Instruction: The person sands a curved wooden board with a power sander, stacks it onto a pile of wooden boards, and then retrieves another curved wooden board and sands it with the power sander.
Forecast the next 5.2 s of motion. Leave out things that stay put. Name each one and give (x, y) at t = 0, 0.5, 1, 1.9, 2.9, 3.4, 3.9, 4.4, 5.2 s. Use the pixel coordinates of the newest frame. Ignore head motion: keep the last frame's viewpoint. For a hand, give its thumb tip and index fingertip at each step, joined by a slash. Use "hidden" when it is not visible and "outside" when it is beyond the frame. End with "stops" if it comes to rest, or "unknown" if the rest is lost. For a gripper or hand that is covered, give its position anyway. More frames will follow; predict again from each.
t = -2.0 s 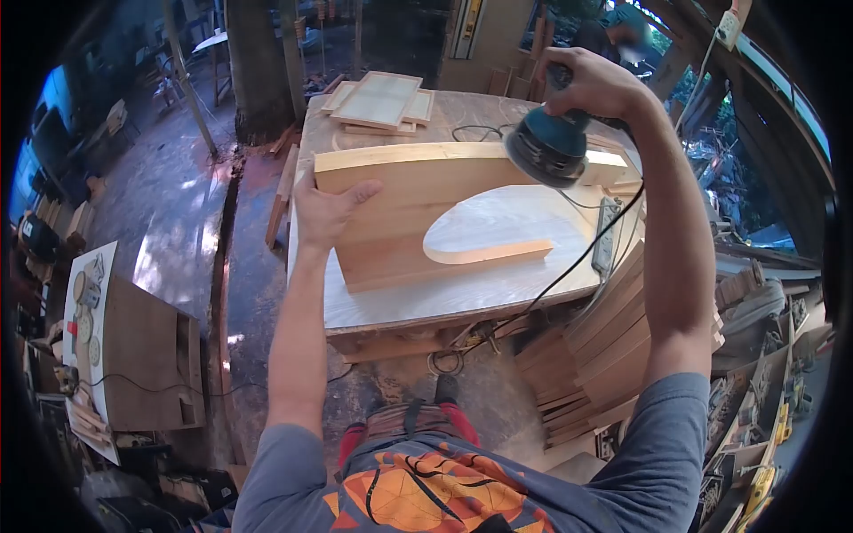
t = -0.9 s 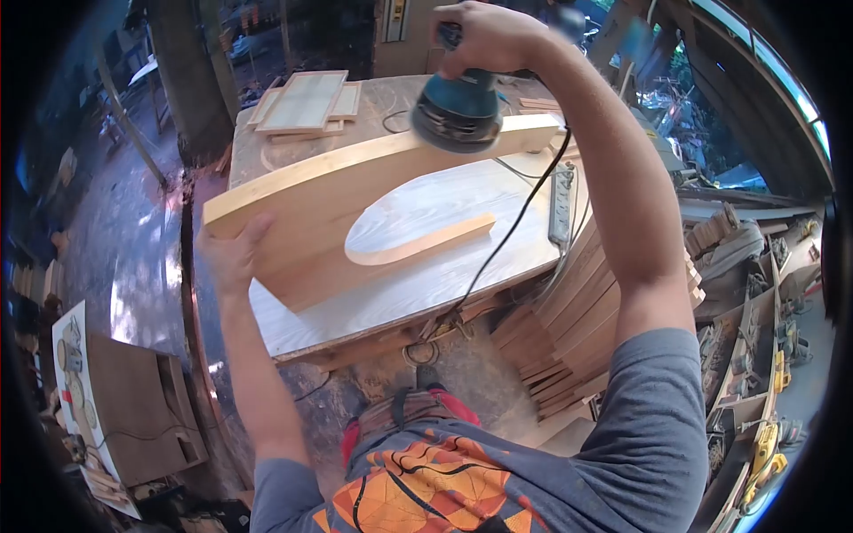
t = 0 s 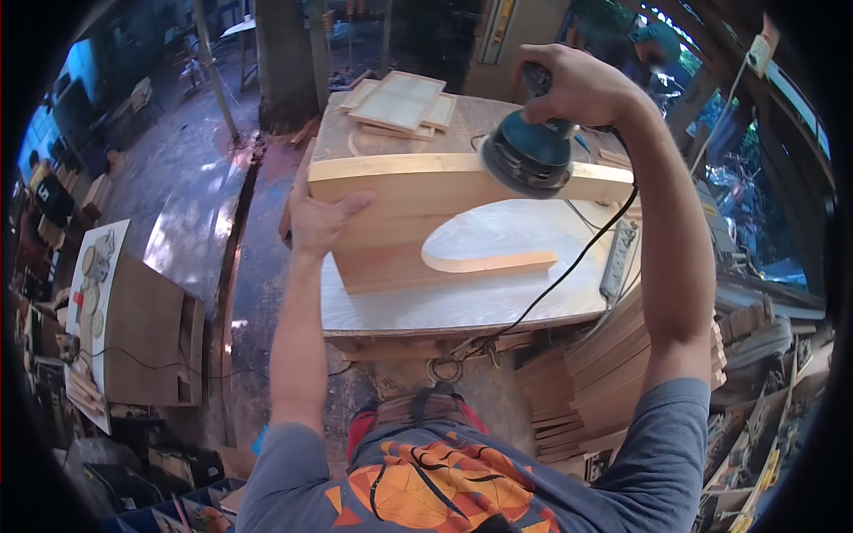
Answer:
teal orbital power sander: (530, 147) (316, 148) (592, 149) (694, 244) (675, 359) (705, 256) (576, 133) (488, 127) (371, 122)
curved wooden board with U-shaped cutout: (393, 227) (377, 235) (404, 224) (440, 261) (434, 210) (476, 241) (426, 224) (414, 228) (401, 234)
left hand: (371, 193)/(345, 159) (371, 203)/(351, 166) (367, 209)/(344, 181) (390, 308)/(384, 290) (474, 167)/(475, 128) (501, 204)/(509, 158) (411, 186)/(384, 159) (412, 184)/(392, 165) (413, 191)/(386, 166)
right hand: (532, 119)/(522, 78) (289, 122)/(279, 78) (595, 122)/(594, 93) (709, 245)/(713, 211) (682, 369)/(697, 334) (720, 266)/(726, 223) (586, 101)/(565, 45) (489, 99)/(474, 62) (348, 96)/(343, 55)

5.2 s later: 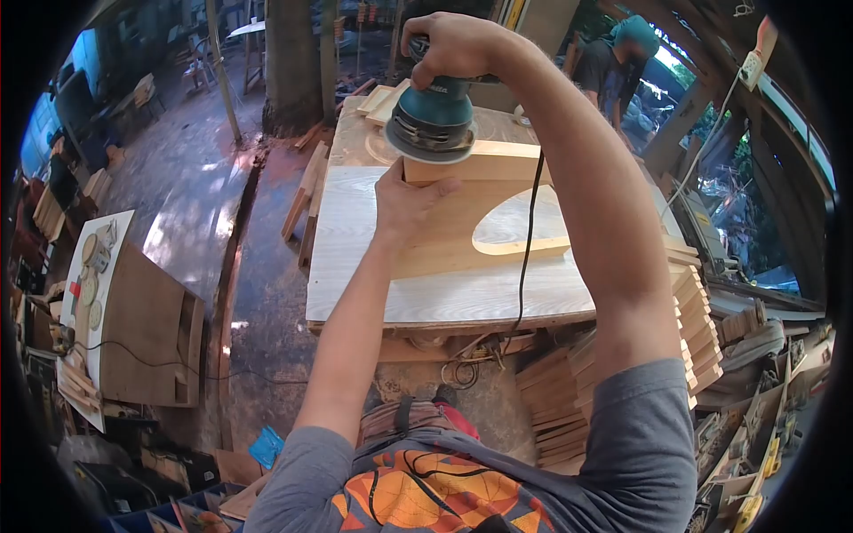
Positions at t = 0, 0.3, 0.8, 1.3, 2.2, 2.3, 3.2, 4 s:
teal orbital power sander: (433, 115) (474, 119) (517, 124) (430, 113) (561, 130) (549, 130) (577, 126) (630, 142)
curved wooden board with U-shaped cutout: (446, 220) (452, 218) (452, 211) (452, 211) (456, 202) (456, 204) (465, 192) (459, 190)
left hand: (463, 181)/(433, 158) (459, 183)/(435, 164) (456, 177)/(432, 161) (454, 175)/(429, 158) (458, 169)/(432, 155) (457, 169)/(429, 155) (451, 167)/(428, 151) (430, 171)/(407, 151)
right hand: (419, 88)/(409, 53) (462, 90)/(458, 55) (512, 95)/(508, 63) (415, 85)/(406, 47) (560, 105)/(561, 79) (547, 102)/(544, 73) (577, 100)/(573, 73) (633, 125)/(632, 106)

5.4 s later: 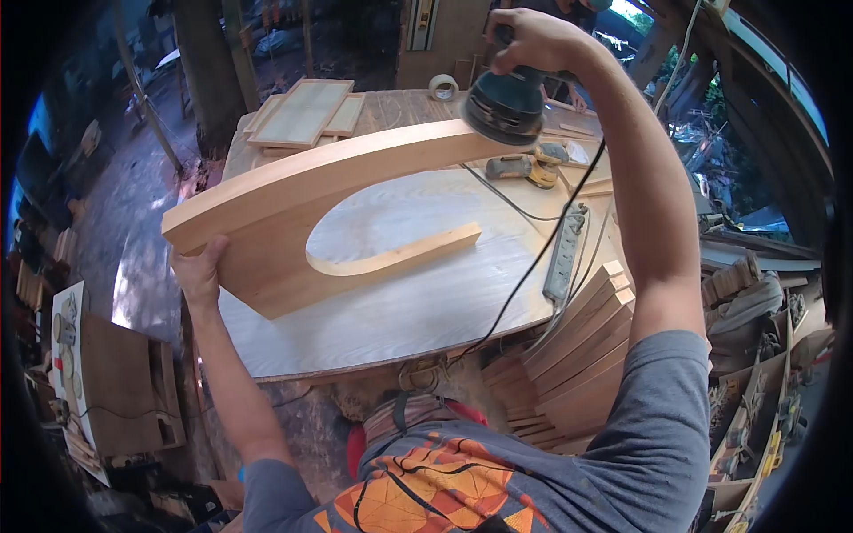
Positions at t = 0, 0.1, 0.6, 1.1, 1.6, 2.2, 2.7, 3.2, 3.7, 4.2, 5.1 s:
teal orbital power sander: (505, 101) (533, 107) (500, 114) (336, 134) (533, 108) (400, 118) (182, 185) (259, 138) (527, 101) (560, 189) (377, 262)
curved wooden board with U-shaped cutout: (277, 243) (276, 242) (275, 244) (274, 243) (274, 246) (271, 253) (257, 260) (261, 255) (271, 243) (260, 290) hidden
left hand: (224, 236)/(203, 214) (223, 234)/(202, 212) (222, 236)/(201, 214) (224, 236)/(207, 217) (222, 237)/(204, 214) (225, 236)/(208, 214) (228, 230)/(210, 211) (229, 233)/(208, 211) (223, 231)/(207, 211) (232, 311)/(207, 294) unknown
right hand: (496, 72)/(490, 39) (531, 76)/(528, 45) (496, 86)/(489, 46) (310, 109)/(292, 63) (532, 81)/(527, 50) (387, 82)/(385, 41) (152, 164)/(164, 129) (225, 114)/(220, 78) (525, 73)/(525, 47) (566, 173)/(567, 141) (381, 250)/(361, 219)

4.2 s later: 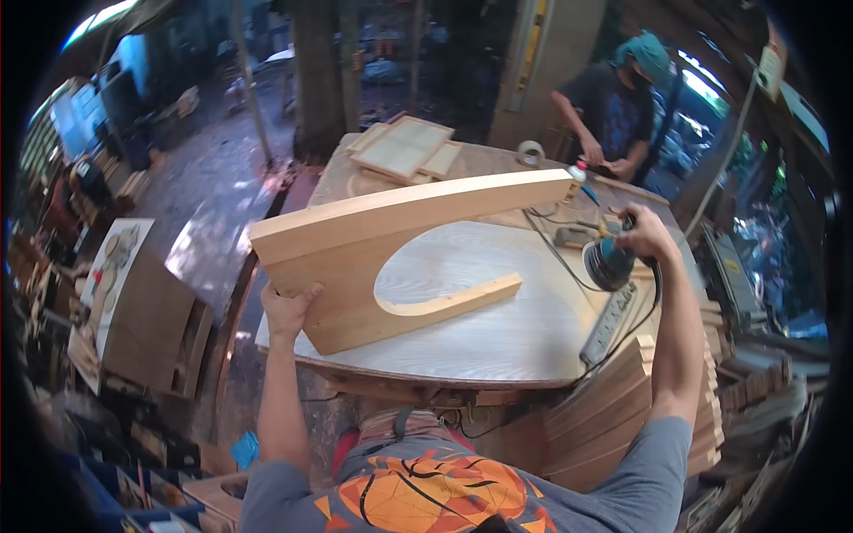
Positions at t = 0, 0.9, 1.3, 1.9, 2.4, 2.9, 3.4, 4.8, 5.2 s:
teal orbital power sander: (610, 259) (450, 287) (430, 291) (398, 299) (404, 301) (419, 301) (436, 303) (521, 309) (522, 309)
curved wooden board with U-shaped cutout: (346, 277) (134, 469) (205, 470) (236, 467) (243, 469) (259, 471) (263, 472) (295, 437) (303, 428)
left hand: (318, 284)/(298, 265) (142, 495)/(116, 492) (203, 472)/(189, 476) (243, 481)/(233, 483) (255, 491)/(247, 493) (274, 496)/(262, 499) (275, 496)/(264, 494) (288, 464)/(273, 460) (288, 450)/(275, 442)
right hand: (617, 245)/(623, 218) (452, 279)/(442, 250) (428, 282)/(422, 252) (391, 286)/(397, 255) (395, 285)/(403, 255) (415, 306)/(436, 262) (439, 302)/(459, 263) (532, 316)/(547, 280) (523, 375)/(555, 352)

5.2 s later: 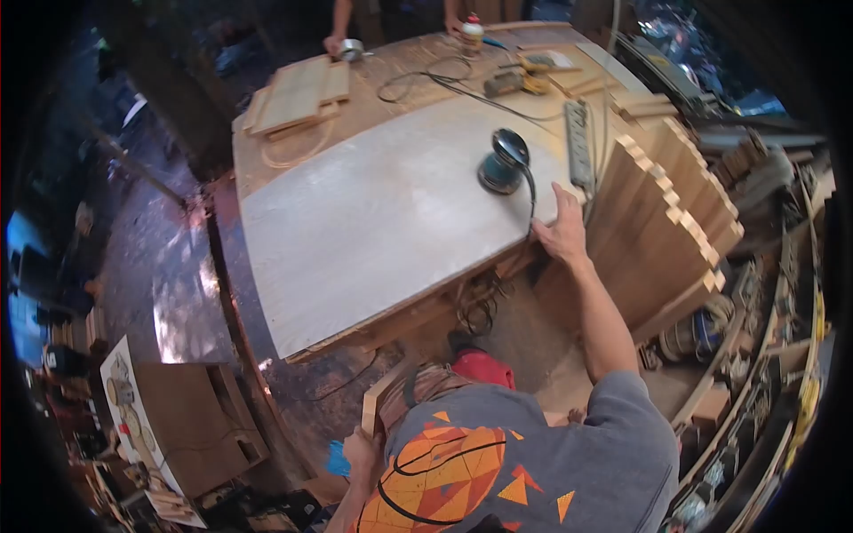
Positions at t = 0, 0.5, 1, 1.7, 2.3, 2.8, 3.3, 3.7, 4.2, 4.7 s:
curved wooden board with U-shaped cutout: (376, 402) (422, 380) (505, 343) (529, 329) (546, 363) (573, 400) (550, 369) (557, 353) (579, 359) (589, 336)
left hand: (379, 433)/(363, 434) (403, 409)/(390, 401) (501, 366)/(486, 357) (553, 350)/(550, 345) (355, 432)/(346, 425) (328, 407)/(319, 400) (377, 426)/(371, 422) (393, 416)/(384, 415) (399, 380)/(392, 374) (399, 404)/(389, 402)
right hand: (538, 220)/(555, 184) (478, 404)/(486, 389) (470, 393)/(486, 368) (527, 347)/(517, 347) (562, 366)/(559, 363) (583, 403)/(581, 399) (557, 367)/(557, 370) (567, 350)/(569, 357) (590, 370)/(595, 361) (602, 345)/(601, 335)

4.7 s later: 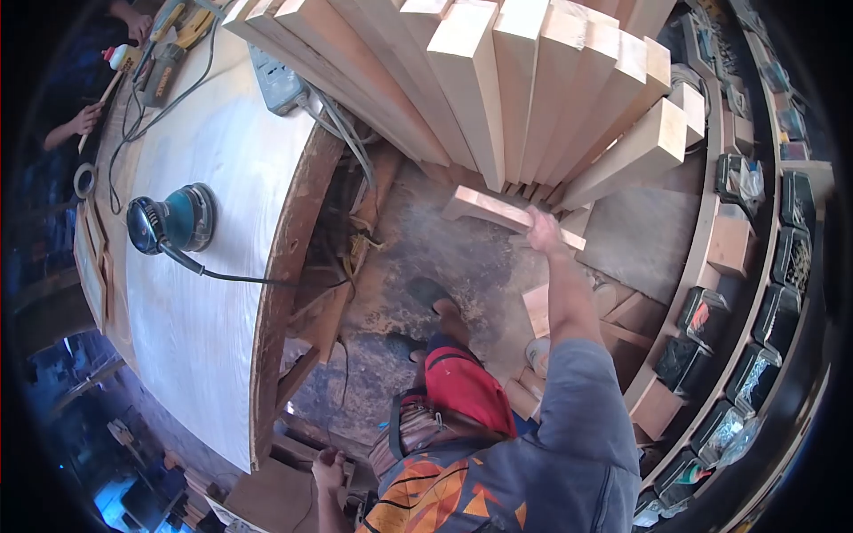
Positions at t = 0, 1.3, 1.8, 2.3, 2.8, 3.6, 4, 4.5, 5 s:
curved wooden board with U-shaped cutout: (514, 217) (508, 211) (523, 204) (502, 199) (502, 199) hidden hidden hidden hidden
left hand: (340, 452)/(335, 451) (319, 466)/(320, 461) (294, 444)/(301, 444) (294, 421)/(301, 423) (271, 487)/(263, 475) outside outside outside outside
right hand: (533, 232)/(526, 217) (532, 227)/(519, 230) (527, 191)/(502, 179) (516, 192)/(497, 202) (460, 252)/(465, 257) (329, 413)/(328, 401) (266, 492)/(266, 483) (215, 486)/(215, 479) (213, 479)/(209, 470)

